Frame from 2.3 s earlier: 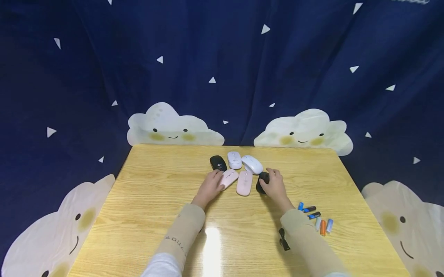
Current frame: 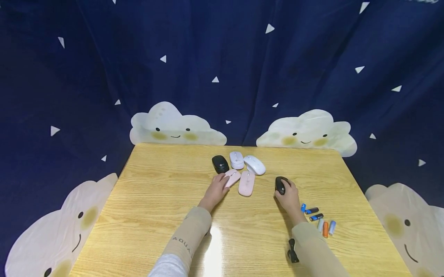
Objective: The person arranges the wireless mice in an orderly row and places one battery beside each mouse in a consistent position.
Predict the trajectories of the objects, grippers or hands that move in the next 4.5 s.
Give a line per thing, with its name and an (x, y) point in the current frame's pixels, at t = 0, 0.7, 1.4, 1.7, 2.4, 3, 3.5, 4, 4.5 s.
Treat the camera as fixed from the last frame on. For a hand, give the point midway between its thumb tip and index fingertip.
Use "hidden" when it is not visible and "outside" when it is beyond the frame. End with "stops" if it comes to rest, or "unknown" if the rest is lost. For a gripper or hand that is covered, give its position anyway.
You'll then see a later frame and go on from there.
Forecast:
pink wireless mouse: (230, 179) (229, 179) (230, 179) (230, 180) (230, 179) (230, 179) (230, 179) (225, 180) (208, 180)
right hand: (282, 185) (272, 180) (247, 181) (246, 182) (250, 183) (252, 184) unknown

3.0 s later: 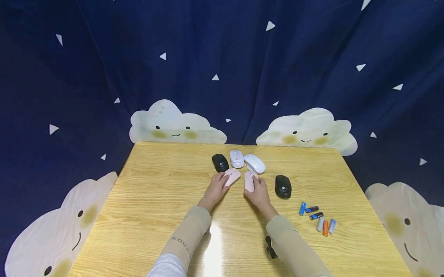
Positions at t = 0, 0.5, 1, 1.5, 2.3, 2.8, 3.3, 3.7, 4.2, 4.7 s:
pink wireless mouse: (230, 178) (229, 178) (225, 179) (208, 179) (205, 181) stops
left hand: (231, 181) (231, 181) (227, 183) (212, 183) stops

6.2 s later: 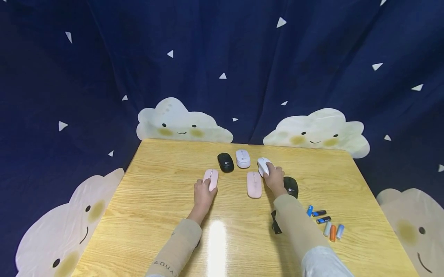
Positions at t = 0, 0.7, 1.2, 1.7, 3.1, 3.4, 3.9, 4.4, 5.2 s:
large white ergonomic mouse: (264, 166) (274, 171) (289, 193) (294, 214) (291, 217) (291, 218) (295, 212) stops
right hand: (267, 168) (275, 174) (290, 195) (294, 216) (290, 218) (291, 217) (274, 185) (252, 167) (244, 164)

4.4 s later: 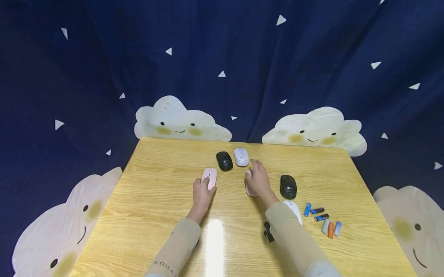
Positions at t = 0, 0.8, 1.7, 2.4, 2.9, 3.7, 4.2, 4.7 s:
right hand: (251, 166) (243, 162) (242, 167) (239, 163) (239, 164) (239, 163) (238, 163) (240, 159)

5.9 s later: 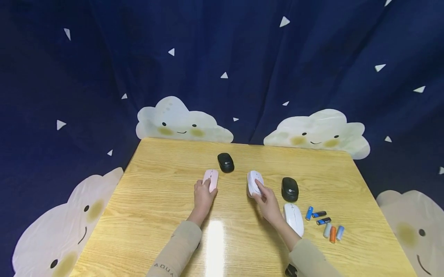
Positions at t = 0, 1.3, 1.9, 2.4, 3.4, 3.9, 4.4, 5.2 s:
small white wireless mouse: (255, 183) (257, 214) stops
black wireless mouse: (225, 162) (225, 162) (225, 162) (225, 162) (227, 166) (227, 166) (229, 168) (230, 170)
left hand: (215, 184) (215, 184) (214, 183) (224, 168) (236, 171) (235, 169) (236, 171) (236, 174)
right hand: (256, 187) (255, 219) stops

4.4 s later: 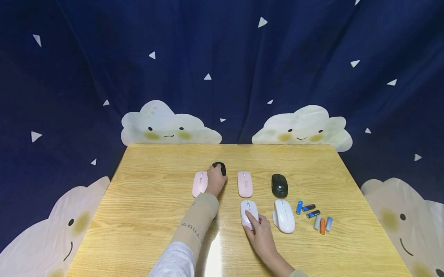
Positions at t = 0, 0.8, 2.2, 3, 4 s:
black wireless mouse: (219, 169) (220, 171) (198, 210) (197, 214) (198, 214)
left hand: (226, 171) (226, 174) (203, 213) (203, 218) (203, 218)
right hand: (247, 218) (247, 218) (247, 219) (247, 218) (302, 193)

